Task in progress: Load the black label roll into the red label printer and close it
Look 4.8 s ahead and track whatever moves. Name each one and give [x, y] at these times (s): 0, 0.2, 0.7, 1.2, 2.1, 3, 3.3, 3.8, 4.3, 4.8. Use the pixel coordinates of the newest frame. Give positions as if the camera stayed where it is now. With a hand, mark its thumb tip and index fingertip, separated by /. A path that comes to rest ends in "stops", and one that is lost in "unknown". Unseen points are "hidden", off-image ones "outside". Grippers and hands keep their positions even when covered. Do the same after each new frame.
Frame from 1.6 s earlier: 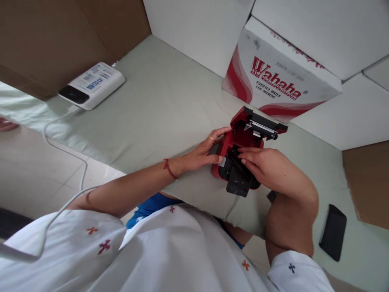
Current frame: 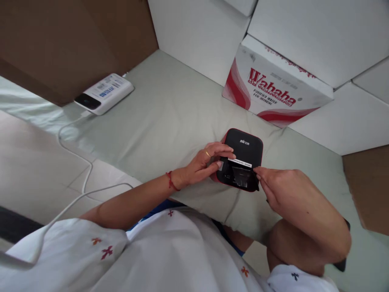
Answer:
red and black label printer: [241, 159] [239, 158] [239, 151] [238, 151] [240, 153] [241, 154] [242, 154] [241, 154] [239, 151] [240, 150]
black label roll: [241, 176] [240, 179] [236, 168] [241, 171] [239, 164] [245, 210] stops
black label roll: [291, 188] [291, 188] [291, 188] [291, 188] [291, 188] [291, 188] [286, 189] hidden [234, 169] [230, 169]
left hand: [222, 164]/[234, 147] [223, 166]/[223, 125] [223, 166]/[227, 127] [223, 163]/[230, 128] [222, 163]/[231, 131] [221, 162]/[230, 130] [221, 162]/[231, 130] [221, 163]/[232, 131] [222, 163]/[232, 131] [222, 175]/[238, 164]
right hand: [261, 179]/[254, 178] [257, 189]/[245, 179] [250, 167]/[242, 164] [245, 157]/[241, 153] [244, 151]/[241, 149] [278, 185]/[275, 180] [288, 180]/[289, 174] [290, 213]/[269, 197] [241, 157]/[241, 157] [244, 158]/[233, 153]

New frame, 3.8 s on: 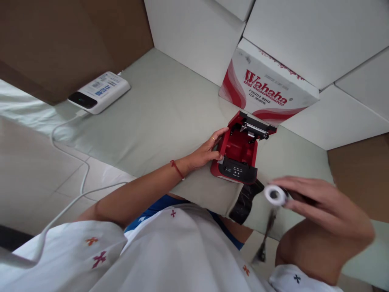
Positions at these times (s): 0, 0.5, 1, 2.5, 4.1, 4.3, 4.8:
black label roll: hidden [234, 163] [230, 160] hidden [297, 181] [279, 189] [279, 183]
left hand: [221, 159]/[230, 130] [221, 160]/[230, 130] [223, 171]/[238, 160] [223, 160]/[228, 137] [222, 159]/[230, 134] [222, 159]/[230, 137] [222, 159]/[230, 137]
right hand: [285, 199]/[266, 187] [239, 154]/[238, 154] [242, 154]/[232, 150] [248, 179]/[252, 158] [312, 188]/[311, 178] [278, 196]/[271, 192] [256, 185]/[253, 180]

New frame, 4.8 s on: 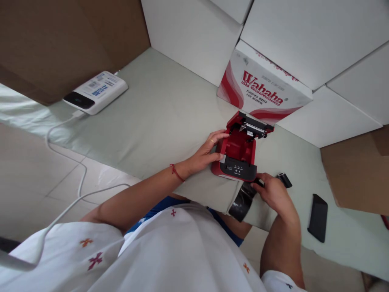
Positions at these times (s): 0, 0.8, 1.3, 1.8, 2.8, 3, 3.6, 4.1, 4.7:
black label roll: [247, 195] [236, 168] [236, 165] [237, 174] [237, 175] [236, 174] [240, 164] [243, 156] [248, 196]
black label roll: [283, 180] [283, 180] [283, 180] [283, 180] [283, 180] [283, 180] [283, 180] [283, 180] [270, 188]
left hand: [224, 158]/[231, 136] [223, 164]/[233, 142] [228, 178]/[235, 177] [225, 181]/[235, 179] [224, 156]/[222, 127] [224, 157]/[223, 127] [223, 157]/[228, 136] stops
right hand: [255, 183]/[253, 179] [238, 153]/[233, 152] [248, 137]/[240, 138] [255, 160]/[248, 150] [245, 186]/[239, 170] [243, 190]/[236, 177] [239, 149]/[233, 147] [247, 154]/[245, 147] [270, 176]/[269, 172]

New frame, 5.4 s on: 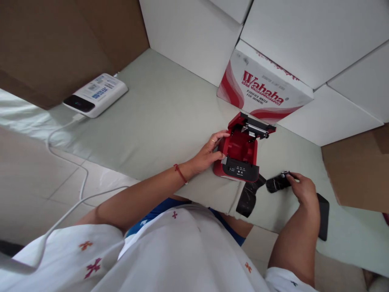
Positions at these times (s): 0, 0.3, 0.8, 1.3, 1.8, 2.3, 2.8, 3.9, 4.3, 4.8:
black label roll: [280, 182] [300, 197] [239, 163] [240, 165] [243, 167] [243, 163] [243, 163] [237, 161] [239, 161] [277, 168]
left hand: [224, 158]/[229, 137] [224, 158]/[229, 137] [224, 158]/[230, 137] [227, 181]/[239, 174] [230, 182]/[239, 186] [227, 172]/[238, 155] [224, 161]/[233, 149] [227, 160]/[227, 132] stops
right hand: [286, 172]/[285, 174] [304, 199]/[293, 189] [241, 151]/[237, 148] [235, 153]/[232, 156] [263, 137]/[264, 123] [256, 172]/[249, 161] [256, 171]/[250, 162] [244, 151]/[241, 153] [242, 154]/[238, 150] [286, 171]/[284, 161]

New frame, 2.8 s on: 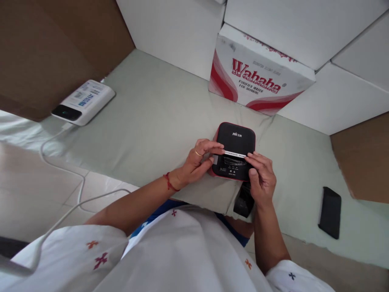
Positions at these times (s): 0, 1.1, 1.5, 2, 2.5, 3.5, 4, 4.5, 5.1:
red and black label printer: [234, 151] [231, 145] [231, 144] [234, 146] [235, 146] [232, 141] [233, 143] [232, 150] [234, 151]
black label roll: [244, 200] [244, 200] [244, 200] [244, 200] [248, 192] [232, 173] [231, 168] [238, 169] [238, 169]
black label roll: [234, 161] [226, 159] [234, 159] [273, 164] [257, 204] stops
left hand: [215, 160]/[223, 147] [219, 159]/[218, 128] [217, 159]/[221, 131] [217, 159]/[220, 131] [215, 159]/[219, 132] [216, 184]/[230, 173] [219, 182]/[229, 181] [216, 179]/[223, 158] [216, 161]/[224, 144]
right hand: [251, 169]/[244, 159] [234, 148]/[232, 150] [238, 151]/[234, 146] [284, 166]/[283, 156] [260, 175]/[257, 166] [236, 153]/[232, 154] [267, 113]/[268, 98] [253, 162]/[241, 154] [256, 169]/[256, 146]

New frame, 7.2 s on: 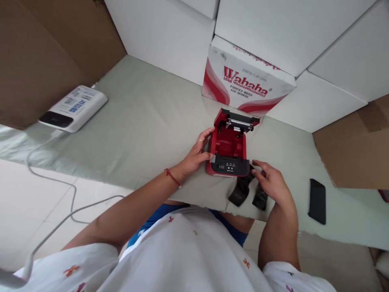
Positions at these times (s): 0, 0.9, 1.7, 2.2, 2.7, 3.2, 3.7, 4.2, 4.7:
black label roll: [243, 185] [234, 193] stops
black label roll: [261, 197] [244, 174] [232, 163] [232, 164] [237, 155] [237, 155] [229, 153] [228, 160] [269, 186]
left hand: [213, 156]/[214, 129] [214, 157]/[215, 131] [219, 178]/[226, 174] [217, 176]/[224, 175] [215, 165]/[222, 146] [212, 158]/[215, 144] [214, 160]/[211, 127] [215, 159]/[214, 130] [214, 157]/[214, 129]
right hand: [254, 169]/[251, 161] [249, 166]/[239, 157] [226, 152]/[224, 153] [255, 142]/[249, 128] [251, 169]/[240, 156] [248, 167]/[243, 154] [237, 184]/[229, 171] [230, 148]/[226, 149] [277, 183]/[274, 179]

